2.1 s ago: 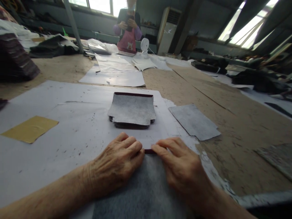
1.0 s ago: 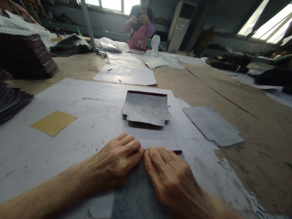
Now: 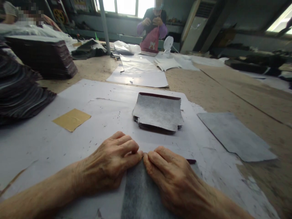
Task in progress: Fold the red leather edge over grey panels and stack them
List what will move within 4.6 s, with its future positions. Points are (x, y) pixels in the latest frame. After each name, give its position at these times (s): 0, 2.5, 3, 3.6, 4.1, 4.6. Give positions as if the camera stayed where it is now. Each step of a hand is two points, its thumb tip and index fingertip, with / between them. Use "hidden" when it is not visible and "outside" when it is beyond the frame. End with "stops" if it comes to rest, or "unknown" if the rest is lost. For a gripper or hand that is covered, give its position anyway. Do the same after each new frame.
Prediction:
grey panel with red leather edge: (157, 195) hidden outside hidden (163, 115) (160, 114)
left hand: (131, 156)/(146, 155) (124, 165)/(129, 154) outside/(104, 210) (110, 109)/(119, 113) (148, 89)/(142, 96) (148, 96)/(148, 91)

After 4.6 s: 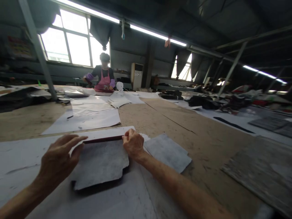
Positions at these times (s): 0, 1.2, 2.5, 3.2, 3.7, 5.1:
grey panel with red leather edge: (167, 152) (174, 150) hidden hidden hidden outside
left hand: (88, 145)/(90, 139) (165, 175)/(167, 170) (159, 161)/(160, 152) outside outside outside
right hand: (124, 135)/(127, 134) (169, 157)/(169, 160) unknown

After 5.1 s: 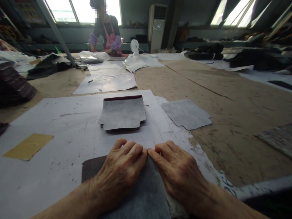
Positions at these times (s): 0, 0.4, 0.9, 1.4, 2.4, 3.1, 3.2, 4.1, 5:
grey panel with red leather edge: (128, 192) (124, 196) (119, 197) (118, 198) (110, 194) (106, 195) (107, 193) (107, 187) (105, 188)
left hand: (143, 157)/(150, 154) (120, 159)/(132, 154) (120, 160)/(131, 154) (122, 163)/(131, 157) (104, 163)/(116, 161) (89, 165)/(101, 164) (90, 167)/(101, 165) (65, 172)/(87, 162) (71, 192)/(86, 178)
right hand: (158, 160)/(148, 154) (159, 162)/(147, 156) (159, 160)/(144, 156) (138, 162)/(131, 161) (121, 165)/(116, 161) (114, 168)/(111, 167) (109, 168)/(107, 167) (110, 167)/(95, 159) (109, 167)/(88, 159)

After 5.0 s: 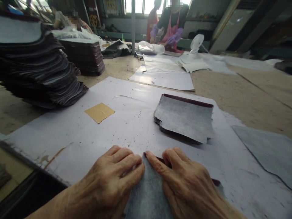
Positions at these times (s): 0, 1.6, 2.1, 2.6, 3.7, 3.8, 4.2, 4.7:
grey panel with red leather edge: (169, 201) (173, 212) (156, 195) (164, 202) (164, 169) (168, 166) (194, 121) (184, 120)
left hand: (135, 181)/(147, 174) (137, 172)/(151, 149) (164, 164)/(168, 151) (154, 165)/(150, 167) (141, 139)/(136, 142) (144, 135)/(138, 138) (178, 92)/(169, 99) (170, 89)/(166, 90)
right hand: (165, 173)/(147, 153) (172, 167)/(171, 168) unknown

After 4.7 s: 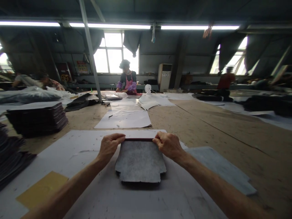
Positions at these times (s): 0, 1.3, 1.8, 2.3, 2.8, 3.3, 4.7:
grey panel with red leather edge: (219, 168) (215, 160) (195, 208) outside outside outside outside
left hand: (124, 135)/(123, 135) (138, 194)/(143, 175) outside/(160, 209) outside outside outside outside
right hand: (154, 138)/(156, 140) (223, 172)/(220, 179) unknown

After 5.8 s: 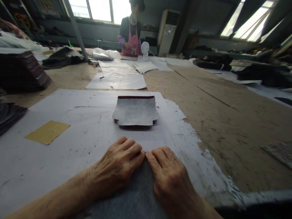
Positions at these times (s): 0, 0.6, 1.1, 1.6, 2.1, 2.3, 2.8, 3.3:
grey panel with red leather edge: (135, 192) (131, 191) (130, 186) (128, 184) (128, 179) (132, 179) (129, 179) (128, 178)
left hand: (138, 157)/(146, 156) (118, 153)/(133, 155) (119, 153)/(131, 153) (109, 154)/(118, 158) (107, 153)/(115, 159) (100, 144)/(112, 145) (99, 181)/(114, 164) (99, 180)/(114, 164)
right hand: (154, 162)/(143, 159) (151, 162)/(140, 157) (137, 160)/(130, 156) (139, 158)/(127, 149) (125, 160)/(120, 164) (126, 159)/(123, 167) (127, 158)/(111, 149) (129, 159)/(110, 150)

